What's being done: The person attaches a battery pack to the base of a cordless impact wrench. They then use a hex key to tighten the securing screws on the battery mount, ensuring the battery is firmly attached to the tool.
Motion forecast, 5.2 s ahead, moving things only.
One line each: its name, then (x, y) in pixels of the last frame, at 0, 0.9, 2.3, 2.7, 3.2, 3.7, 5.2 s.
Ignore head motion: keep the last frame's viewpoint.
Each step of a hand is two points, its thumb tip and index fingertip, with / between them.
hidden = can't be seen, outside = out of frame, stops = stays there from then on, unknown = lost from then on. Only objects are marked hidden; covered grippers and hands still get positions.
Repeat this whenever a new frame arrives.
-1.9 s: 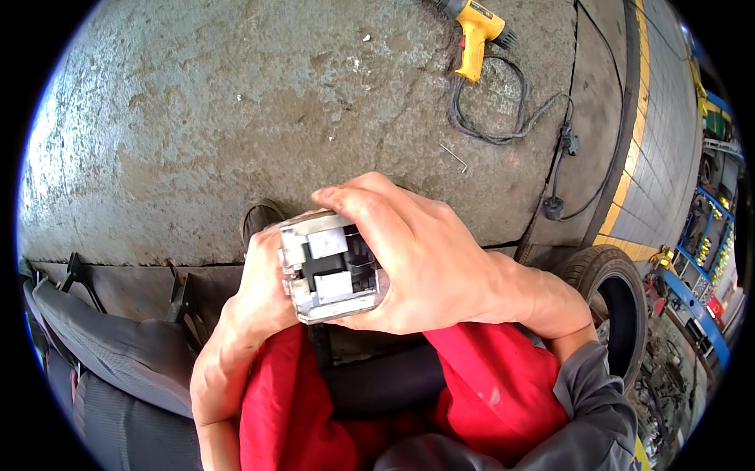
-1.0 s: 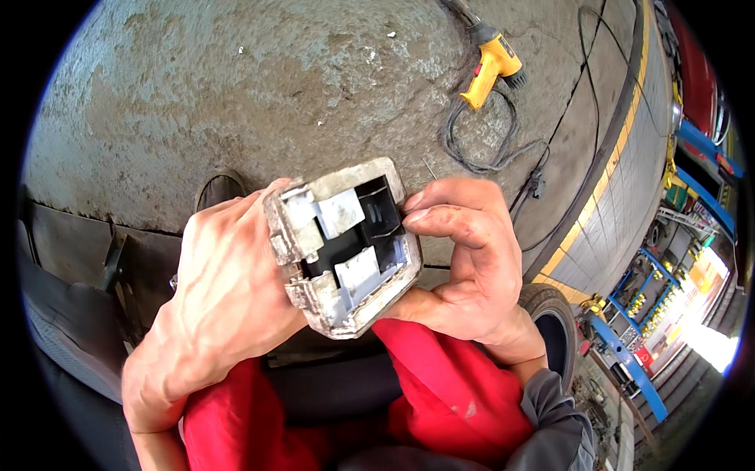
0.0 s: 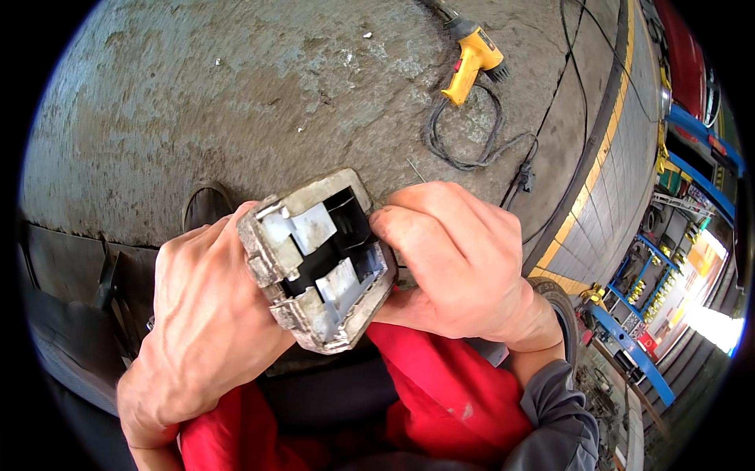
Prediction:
grey and beige cordless impact wrench: (309, 264) (271, 286) (302, 276) (296, 272) (295, 280) (293, 280) (337, 231)
left hand: (305, 281)/(297, 242) (317, 304)/(309, 244) (318, 286)/(320, 221) (306, 276)/(308, 218) (308, 277)/(305, 222) (307, 279)/(309, 224) (288, 320)/(253, 191)
right hand: (366, 283)/(380, 221) (323, 332)/(355, 270) (356, 350)/(370, 252) (372, 287)/(381, 252) (374, 289)/(376, 260) (369, 310)/(374, 249) (445, 245)/(439, 136)

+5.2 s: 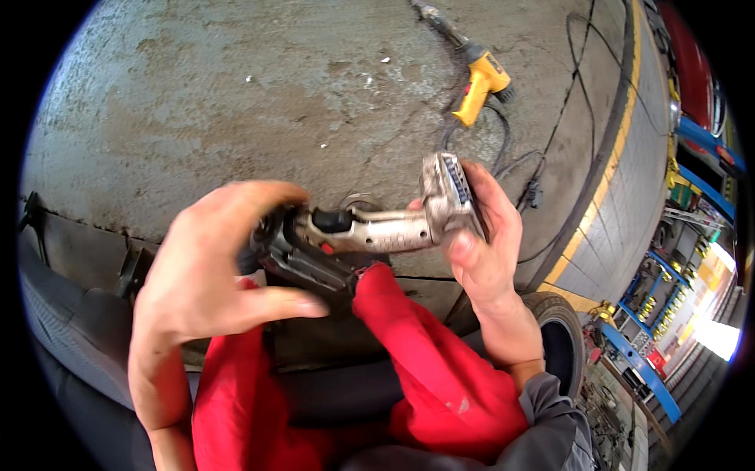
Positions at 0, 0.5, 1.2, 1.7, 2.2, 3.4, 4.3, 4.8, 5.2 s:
grey and beige cordless impact wrench: (360, 233) (352, 187) (324, 192) (312, 181) (326, 142) (291, 136) (278, 139) (275, 139) (269, 154)
left hand: (313, 309)/(289, 197) (283, 222)/(270, 170) (219, 160)/(256, 157) (190, 122)/(252, 130) (182, 157)/(276, 113) (321, 185)/(330, 148) (316, 195)/(314, 154) (320, 202)/(312, 149) (344, 196)/(326, 201)
right hand: (448, 245)/(447, 156) (485, 198)/(444, 134) (437, 167)/(409, 178) (438, 180)/(396, 180) (466, 155)/(400, 172) (447, 151)/(344, 173) (423, 154)/(333, 183) (419, 157)/(333, 176) (422, 186)/(346, 186)

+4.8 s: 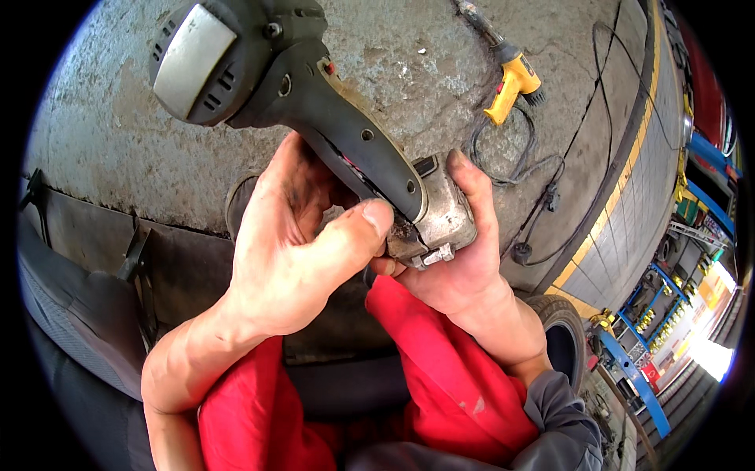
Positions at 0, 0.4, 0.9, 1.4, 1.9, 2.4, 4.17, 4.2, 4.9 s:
grey and beige cordless impact wrench: (324, 118) (312, 134) (292, 141) (300, 149) (239, 128) (189, 153) (186, 129) (185, 129) (201, 123)
left hand: (384, 190)/(363, 133) (401, 186)/(371, 189) (385, 205)/(376, 205) (218, 76)/(359, 89) (239, 100)/(319, 33) (160, 211)/(231, 30) (194, 116)/(222, 80) (195, 115)/(220, 81) (217, 104)/(246, 76)
right hand: (469, 153)/(383, 163) (472, 182)/(391, 175) (441, 219)/(383, 174) (404, 254)/(390, 174) (321, 301)/(358, 186) (296, 322)/(336, 219) (377, 112)/(384, 110) (378, 112)/(384, 109) (333, 198)/(338, 176)

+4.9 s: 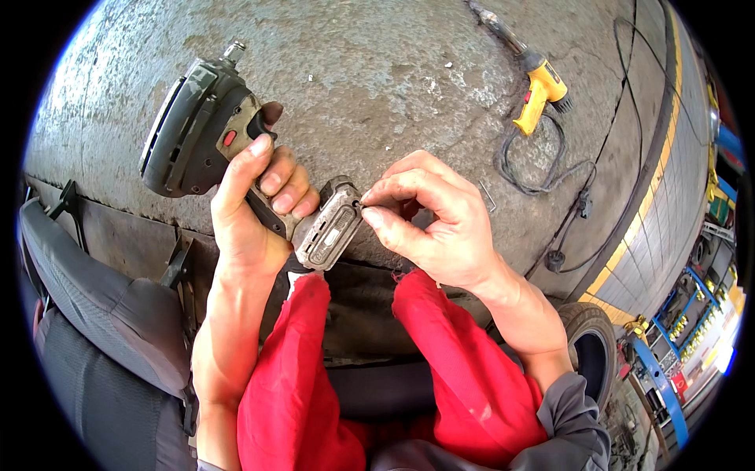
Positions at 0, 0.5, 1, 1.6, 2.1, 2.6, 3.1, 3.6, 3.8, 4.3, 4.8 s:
grey and beige cordless impact wrench: (242, 153) (244, 154) (239, 160) (222, 156) (233, 137) (242, 111) (222, 101) (216, 109) (214, 117) (255, 144) (277, 139)
thin metal hex key: (487, 197) (487, 197) (487, 197) (487, 197) hidden hidden hidden hidden hidden hidden (491, 237)
left hand: (255, 136)/(280, 107) (258, 139)/(282, 109) (246, 146)/(275, 111) (222, 140)/(247, 104) (241, 117)/(265, 87) (246, 81)/(262, 75) (217, 59)/(238, 45) (206, 80)/(242, 35) (210, 98)/(243, 53) (255, 125)/(283, 87) (289, 127)/(318, 89)
right hand: (368, 220)/(372, 200) (365, 216)/(367, 203) (412, 173)/(416, 151) (418, 144)/(422, 137) (408, 119)/(412, 115) (419, 111)/(425, 106) (424, 110)/(431, 108) (419, 113)/(427, 107) (448, 114)/(457, 104) (492, 207)/(495, 198) (458, 247)/(451, 213)

